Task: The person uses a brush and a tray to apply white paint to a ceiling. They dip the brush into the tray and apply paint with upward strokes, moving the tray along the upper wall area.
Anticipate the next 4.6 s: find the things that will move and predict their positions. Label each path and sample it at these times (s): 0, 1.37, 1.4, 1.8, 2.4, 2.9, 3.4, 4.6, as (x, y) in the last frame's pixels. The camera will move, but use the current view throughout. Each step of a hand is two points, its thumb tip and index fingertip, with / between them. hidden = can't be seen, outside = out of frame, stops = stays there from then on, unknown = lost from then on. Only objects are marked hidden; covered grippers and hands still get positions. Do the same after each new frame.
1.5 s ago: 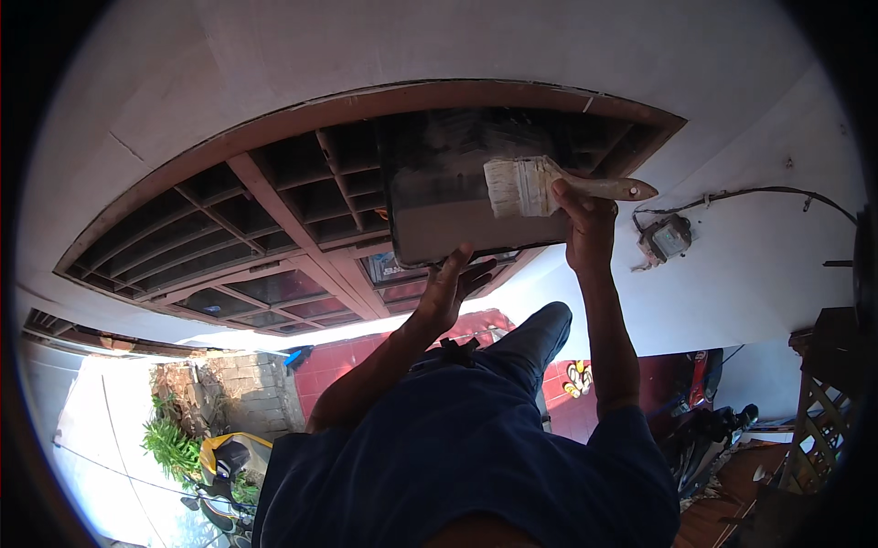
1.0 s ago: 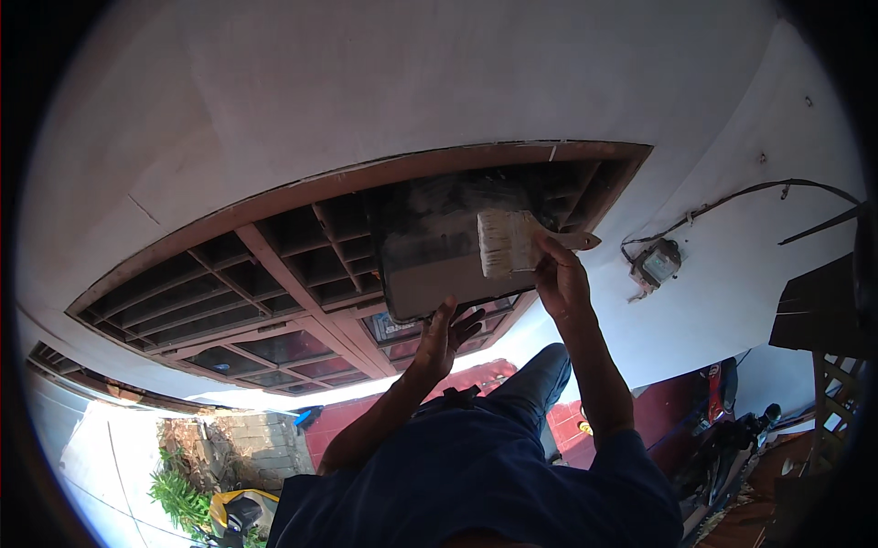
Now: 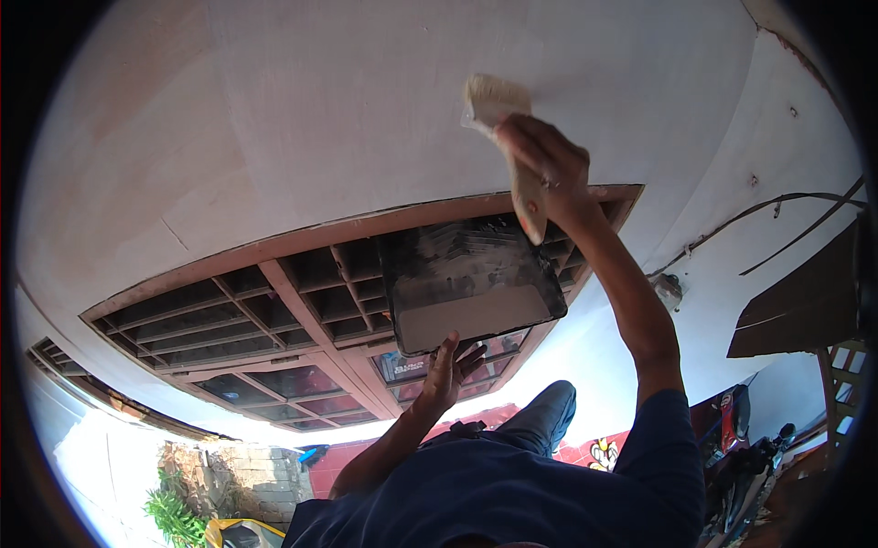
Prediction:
wooden-handled paintbrush: (510, 137) outside outside hidden outside (501, 112) outside (487, 207)
right hand: (509, 150)/(499, 127) outside outside unknown

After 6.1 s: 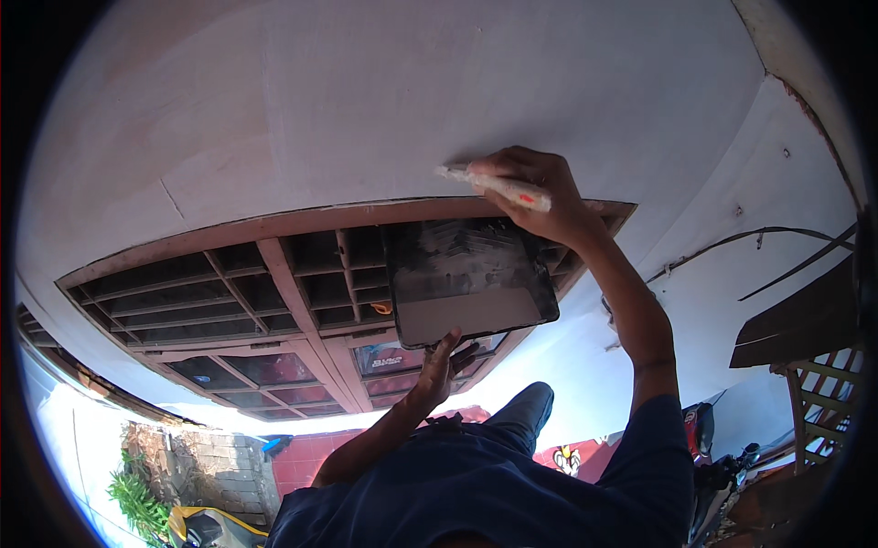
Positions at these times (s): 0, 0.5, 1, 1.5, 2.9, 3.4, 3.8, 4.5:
wooden-handled paintbrush: (491, 184) (475, 203) (485, 226) (510, 246) outside (518, 262) (498, 273) (529, 266)
right hand: (489, 185)/(475, 165) (486, 204)/(470, 179) (487, 232)/(478, 214) (509, 247)/(504, 229) outside (509, 274)/(509, 257) (492, 296)/(493, 279) (526, 272)/(529, 253)

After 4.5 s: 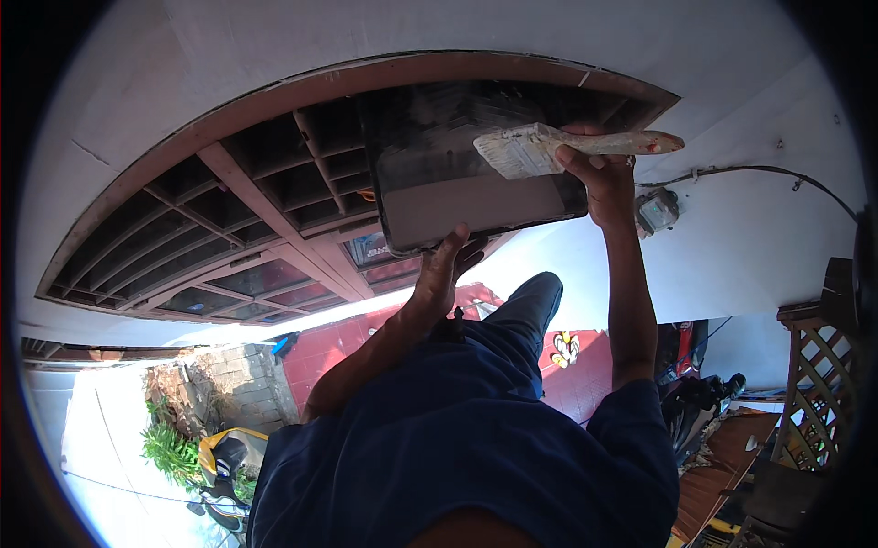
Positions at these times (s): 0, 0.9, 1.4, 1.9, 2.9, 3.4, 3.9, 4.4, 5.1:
wooden-handled paintbrush: (557, 147) (584, 32) outside (506, 24) outside hidden hidden hidden hidden
right hand: (554, 154)/(557, 131) (581, 39)/(589, 18) outside (479, 23)/outside outside unknown

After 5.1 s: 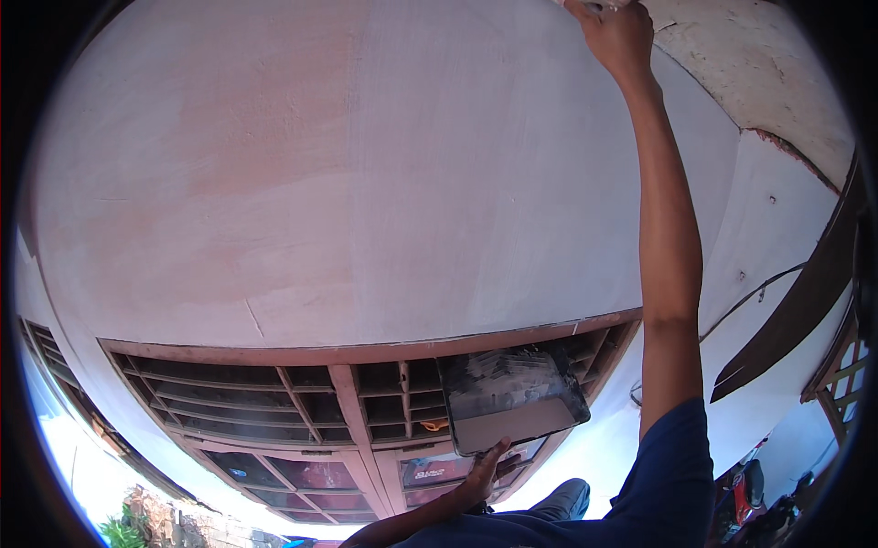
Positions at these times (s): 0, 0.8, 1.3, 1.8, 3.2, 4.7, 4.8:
wooden-handled paintbrush: (594, 4) (541, 153) (495, 318) (520, 270) (507, 343) (481, 319) (477, 360)
right hand: (563, 10)/(570, 1) (536, 171)/(536, 153) (496, 323)/(485, 305) (501, 284)/(503, 269) (504, 336)/(503, 324) (486, 316)/(471, 303) (484, 355)/(469, 344)

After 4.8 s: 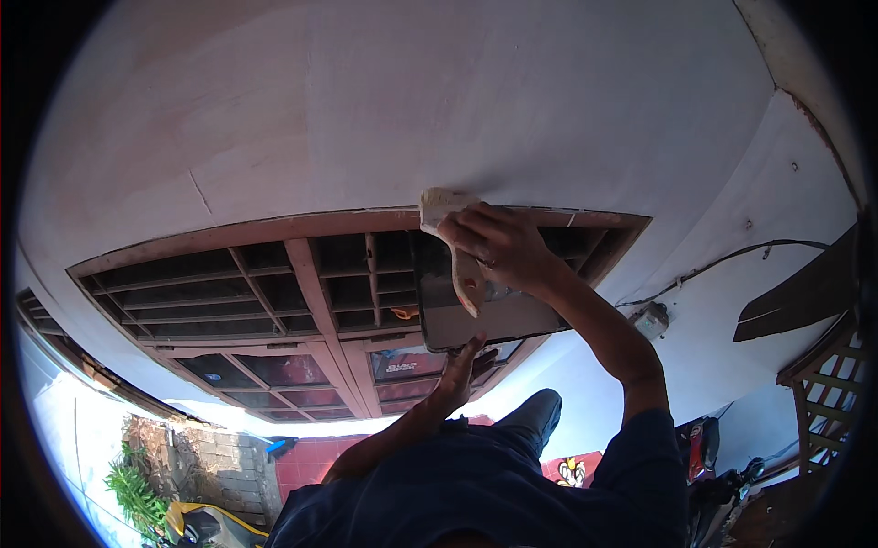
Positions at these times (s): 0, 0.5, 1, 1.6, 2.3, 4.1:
wooden-handled paintbrush: (457, 236) (582, 24) (555, 159) (533, 52) (520, 277) (557, 273)
right hand: (465, 231)/(448, 213) (567, 26)/outside (546, 164)/(548, 145) (528, 66)/(522, 31) (511, 296)/(515, 281) (557, 274)/(559, 261)

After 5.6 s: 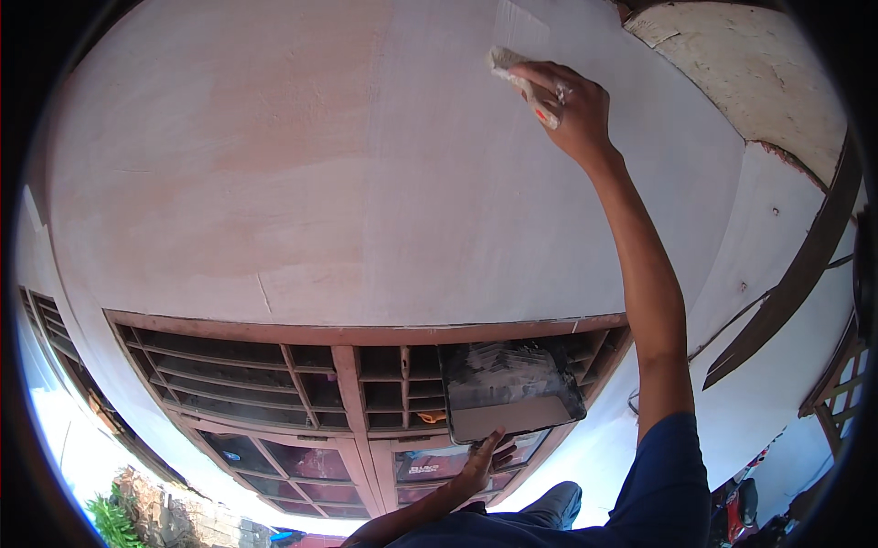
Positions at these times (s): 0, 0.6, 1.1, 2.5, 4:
wooden-handled paintbrush: (523, 84) outside hidden (522, 99) (511, 71)
right hand: (531, 68)/(528, 55) outside outside (521, 88)/(511, 72) (511, 59)/(508, 47)

